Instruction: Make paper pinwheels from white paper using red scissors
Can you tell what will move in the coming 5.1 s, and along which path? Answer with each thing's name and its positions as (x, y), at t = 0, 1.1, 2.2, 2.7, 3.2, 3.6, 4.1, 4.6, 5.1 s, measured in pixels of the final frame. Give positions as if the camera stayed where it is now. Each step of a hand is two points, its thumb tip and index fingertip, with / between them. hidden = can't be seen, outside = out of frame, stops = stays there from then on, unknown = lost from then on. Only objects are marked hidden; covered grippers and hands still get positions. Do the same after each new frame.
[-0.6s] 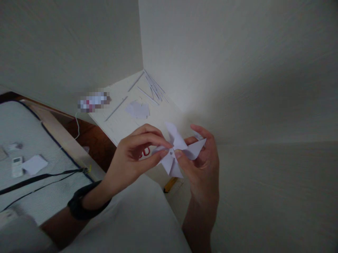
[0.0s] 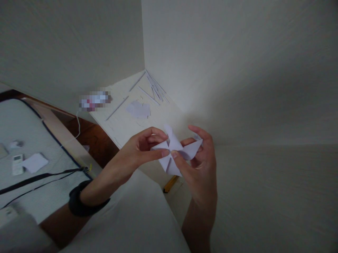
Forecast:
white paper pinwheel: (172, 151) (169, 151) (166, 153) (166, 152) (165, 149) (167, 147) (170, 149) (168, 149) (173, 146)
left hand: (171, 152)/(166, 141) (171, 149)/(158, 147) (166, 153)/(162, 150) (167, 152)/(160, 147) (167, 151)/(156, 140) (149, 125)/(149, 125) (110, 101)/(109, 97) (123, 111)/(122, 109) (152, 133)/(162, 139)
right hand: (173, 153)/(190, 129) (171, 152)/(185, 129) (169, 152)/(182, 130) (169, 152)/(181, 129) (167, 152)/(180, 128) (169, 147)/(181, 130) (173, 147)/(185, 133) (171, 148)/(183, 132) (175, 148)/(191, 129)

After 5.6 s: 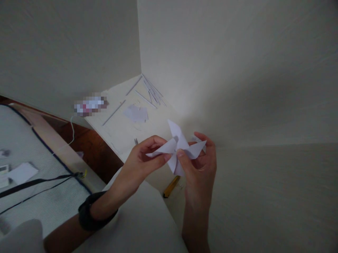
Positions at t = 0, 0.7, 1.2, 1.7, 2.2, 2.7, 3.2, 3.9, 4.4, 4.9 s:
white paper pinwheel: (176, 148) (172, 148) (168, 145) (169, 144) (171, 146) (170, 144) (169, 145) (162, 144) (163, 143) (158, 138)
left hand: (174, 153)/(171, 152) (171, 154)/(162, 142) (168, 151)/(157, 143) (162, 150)/(158, 144) (164, 152)/(160, 146) (168, 152)/(161, 147) (170, 154)/(161, 150) (170, 152)/(160, 144) (171, 149)/(159, 137) (166, 147)/(156, 132)
right hand: (178, 151)/(196, 136) (173, 152)/(192, 138) (172, 148)/(186, 147) (184, 154)/(180, 151) (180, 154)/(179, 155) (174, 151)/(176, 155) (176, 151)/(178, 154) (173, 148)/(170, 147) (173, 147)/(169, 148) (168, 148)/(163, 142)

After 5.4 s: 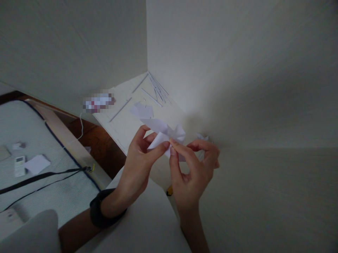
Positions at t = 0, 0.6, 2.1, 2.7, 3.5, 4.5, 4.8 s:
white paper pinwheel: (167, 138) (175, 144) (106, 115) (123, 117) (139, 112) (185, 134) (189, 142)
left hand: (171, 141)/(163, 128) (176, 148)/(167, 132) (114, 118)/(111, 117) (123, 116)/(120, 116) (138, 112)/(135, 113) (180, 137)/(181, 137) (179, 145)/(185, 146)
right hand: (175, 147)/(170, 141) (180, 147)/(193, 132) (172, 133)/(174, 131) (146, 108)/(147, 106) (158, 97)/(157, 97) (196, 146)/(193, 149) (194, 154)/(191, 160)

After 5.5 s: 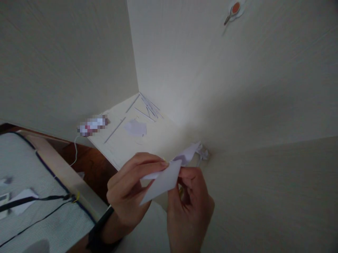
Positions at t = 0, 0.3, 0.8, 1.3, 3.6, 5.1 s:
white paper pinwheel: (170, 171) (168, 158) (173, 163) (174, 167) (197, 154) (216, 174)
rolled white paper stick: (115, 130) (115, 130) (115, 130) (115, 130) (120, 129) (184, 177)
left hand: (163, 171)/(167, 170) (162, 160)/(161, 159) (171, 164)/(171, 164) (171, 168)/(170, 167) (127, 135)/(125, 131) (173, 196)/(177, 198)
right hand: (172, 173)/(169, 179) (170, 171)/(183, 168) (167, 172)/(172, 158) (169, 169)/(173, 163) (195, 155)/(195, 153) (227, 172)/(219, 164)

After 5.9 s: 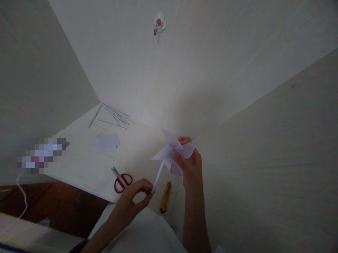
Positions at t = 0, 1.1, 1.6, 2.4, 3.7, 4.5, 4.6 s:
white paper pinwheel: (174, 153) (168, 151) (181, 166) (163, 151) (164, 145) stops
rolled white paper stick: (160, 171) (157, 171) (160, 179) (147, 182) (151, 175) (150, 180) (149, 180)
left hand: (150, 192)/(153, 194) (149, 196)/(152, 194) (151, 193)/(158, 187) (150, 184)/(152, 184) (149, 191)/(154, 193) (149, 194)/(154, 196) (148, 194)/(153, 197)
right hand: (173, 152)/(177, 148) (163, 150)/(167, 144) (182, 154)/(168, 157) (160, 151)/(163, 148) (171, 142)/(167, 143) (163, 147)/(165, 148) (163, 148)/(164, 148)

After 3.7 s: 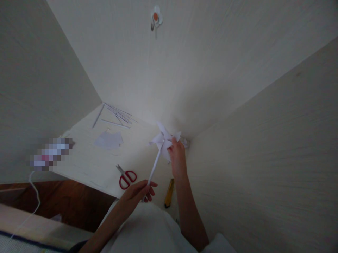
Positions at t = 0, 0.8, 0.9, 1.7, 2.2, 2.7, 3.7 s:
white paper pinwheel: (165, 141) (165, 143) (164, 143) (162, 144) (164, 144) (166, 143) (151, 136)
rolled white paper stick: (153, 170) (153, 175) (152, 175) (152, 176) (152, 175) (153, 175) (143, 166)
left hand: (152, 185)/(157, 187) (152, 187)/(157, 190) (152, 187)/(157, 190) (151, 190)/(155, 193) (149, 190)/(154, 192) (149, 190)/(154, 192) (142, 180)/(144, 182)
right hand: (172, 137)/(168, 139) (165, 143)/(166, 144) (164, 144)/(165, 144) (163, 144)/(163, 144) (164, 145)/(165, 140) (167, 144)/(166, 142) (146, 157)/(146, 155)

